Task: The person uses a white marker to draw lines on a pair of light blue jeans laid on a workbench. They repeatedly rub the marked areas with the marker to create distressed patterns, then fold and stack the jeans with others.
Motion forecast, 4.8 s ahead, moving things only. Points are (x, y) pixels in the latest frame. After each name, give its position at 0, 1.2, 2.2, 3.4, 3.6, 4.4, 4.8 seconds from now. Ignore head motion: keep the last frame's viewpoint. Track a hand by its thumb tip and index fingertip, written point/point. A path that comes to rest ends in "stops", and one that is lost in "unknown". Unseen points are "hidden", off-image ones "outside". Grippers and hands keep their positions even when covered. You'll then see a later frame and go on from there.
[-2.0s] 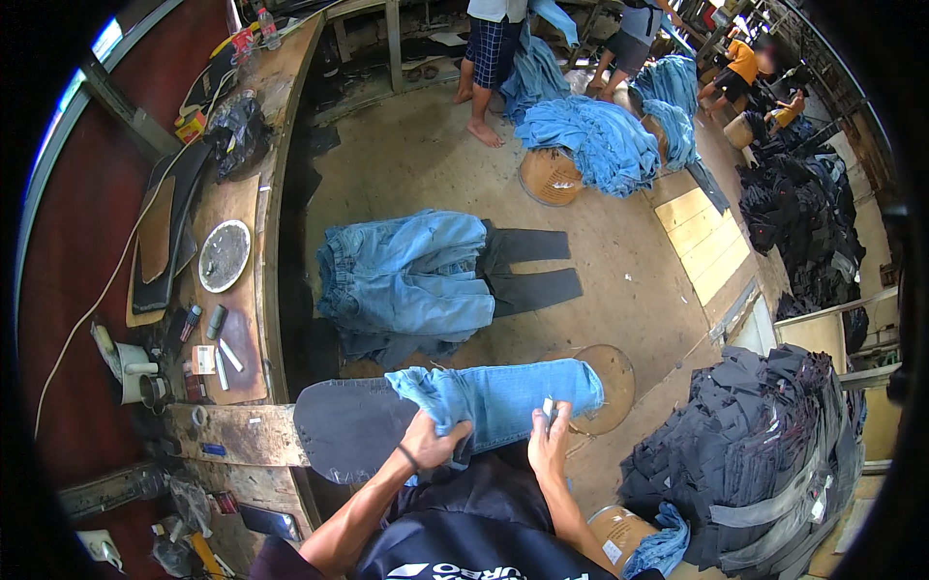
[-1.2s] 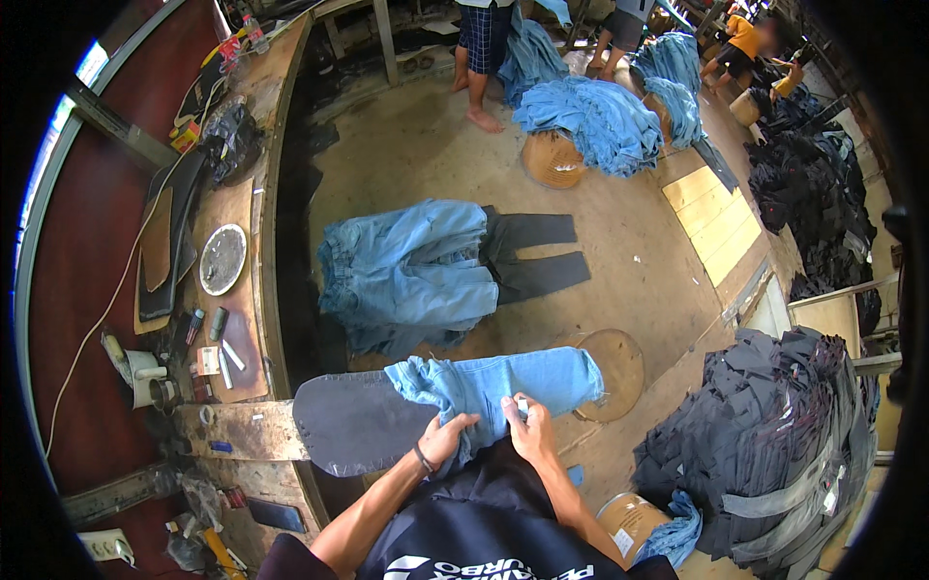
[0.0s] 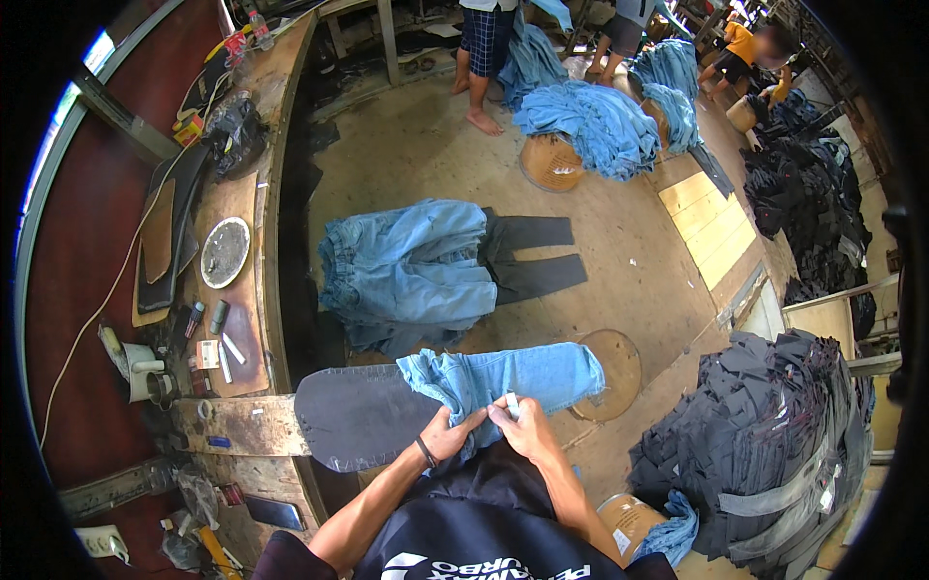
light blue jeans: (499, 381) (499, 382) (497, 393) (455, 397) (460, 393) (455, 393) (451, 391)
white marker stick: (512, 405) (515, 416) (525, 410) (521, 404) (494, 410) (471, 411) (466, 409)
left hand: (479, 417)/(484, 409) (482, 416)/(487, 412) (466, 432)/(472, 426) (379, 377)/(411, 383) (417, 397)/(432, 385) (418, 421)/(427, 401) (407, 426)/(423, 413)
right hand: (490, 406)/(491, 414) (498, 417)/(499, 426) (507, 415)/(516, 417) (507, 398)/(516, 401) (482, 402)/(491, 406) (450, 403)/(450, 422) (450, 403)/(455, 416)

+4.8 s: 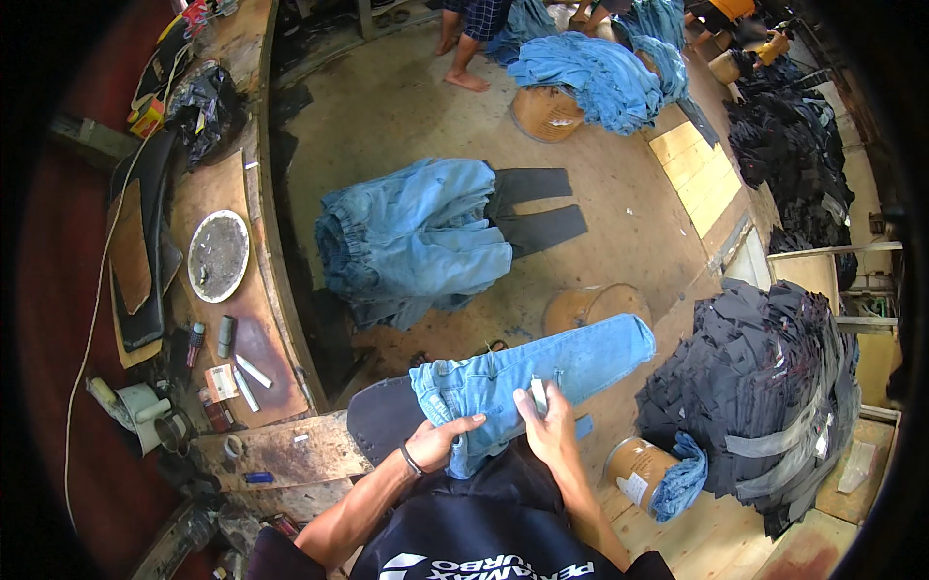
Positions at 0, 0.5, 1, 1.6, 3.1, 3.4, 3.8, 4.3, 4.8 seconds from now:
light blue jeans: (520, 378) (523, 384) (524, 383) (524, 383) (525, 382) (523, 379) (633, 302) (565, 359) (511, 385)
white marker stick: (539, 396) (515, 449) (508, 452) (515, 433) (550, 408) (648, 339) (741, 242) (619, 348) (550, 388)
left hand: (480, 423)/(490, 404) (461, 426)/(484, 414) unknown
right hand: (522, 393)/(526, 404) (509, 450)/(514, 423) (506, 450)/(516, 423) (505, 441)/(511, 415) (545, 412)/(543, 402) (632, 334)/(650, 328) (730, 233)/(722, 236) (590, 349)/(607, 341) (546, 395)/(544, 378)

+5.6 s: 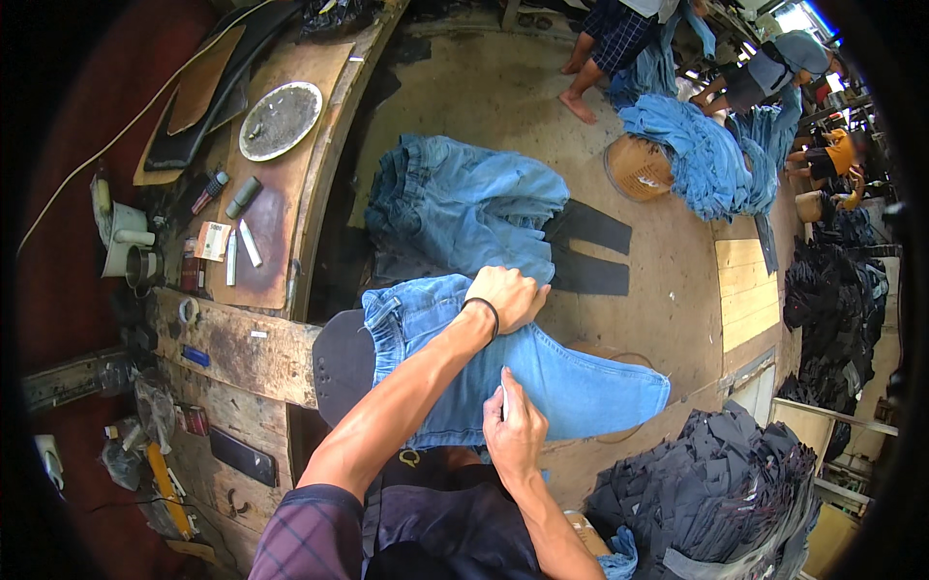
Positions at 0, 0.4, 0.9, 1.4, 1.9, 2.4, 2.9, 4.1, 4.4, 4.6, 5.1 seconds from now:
white marker stick: (505, 400) (509, 404) (517, 421) (511, 442) (516, 424) (518, 423) (515, 411) (538, 401) (539, 408) (555, 408) (547, 420)
left hand: (547, 291)/(516, 303) (543, 291)/(516, 302) (541, 290)/(516, 301) (544, 289)/(516, 303) (543, 290)/(515, 304) (541, 292)/(515, 305) (542, 294)/(516, 306) (494, 423)/(496, 412) (498, 430)/(493, 407) (498, 426)/(497, 415) (507, 425)/(500, 430)
right hand: (501, 395)/(508, 374) (505, 402)/(510, 379) (509, 420)/(516, 399) (506, 427)/(514, 404) (508, 422)/(514, 401) (510, 420)/(517, 399) (510, 408)/(516, 388) (519, 398)/(522, 396) (518, 398)/(519, 397) (527, 403)/(530, 407) (531, 408)/(533, 429)

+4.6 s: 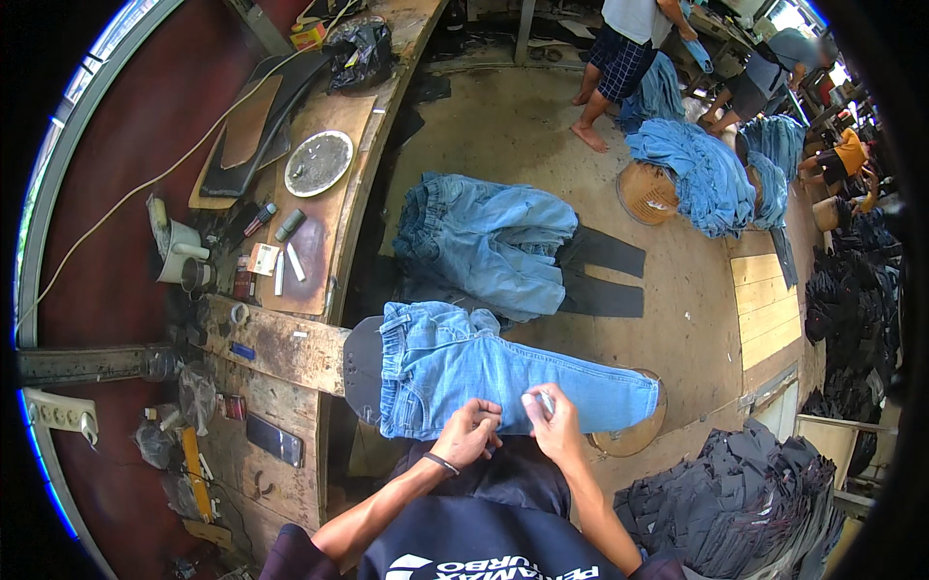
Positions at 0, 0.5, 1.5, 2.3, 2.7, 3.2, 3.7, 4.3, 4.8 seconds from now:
light blue jeans: (505, 380) (508, 383) (501, 380) (540, 387) (699, 408) hidden hidden hidden hidden
white marker stick: (546, 405) (541, 416) (523, 434) (685, 397) (778, 437) (639, 328) (468, 386) (463, 395) hidden
left hand: (496, 419)/(497, 412) (505, 419)/(500, 425) (485, 432)/(505, 410) (454, 365)/(448, 370) (689, 334)/(675, 331) (437, 255)/(408, 244) (412, 330)/(403, 317) (403, 324)/(396, 323) (415, 286)/(391, 302)
right hand: (522, 399)/(526, 404) (526, 405)/(530, 425) (522, 420)/(530, 425) (677, 386)/(672, 406) (768, 423)/(767, 437) (634, 318)/(632, 322) (468, 394)/(465, 380) (496, 382)/(494, 365) (581, 292)/(582, 287)

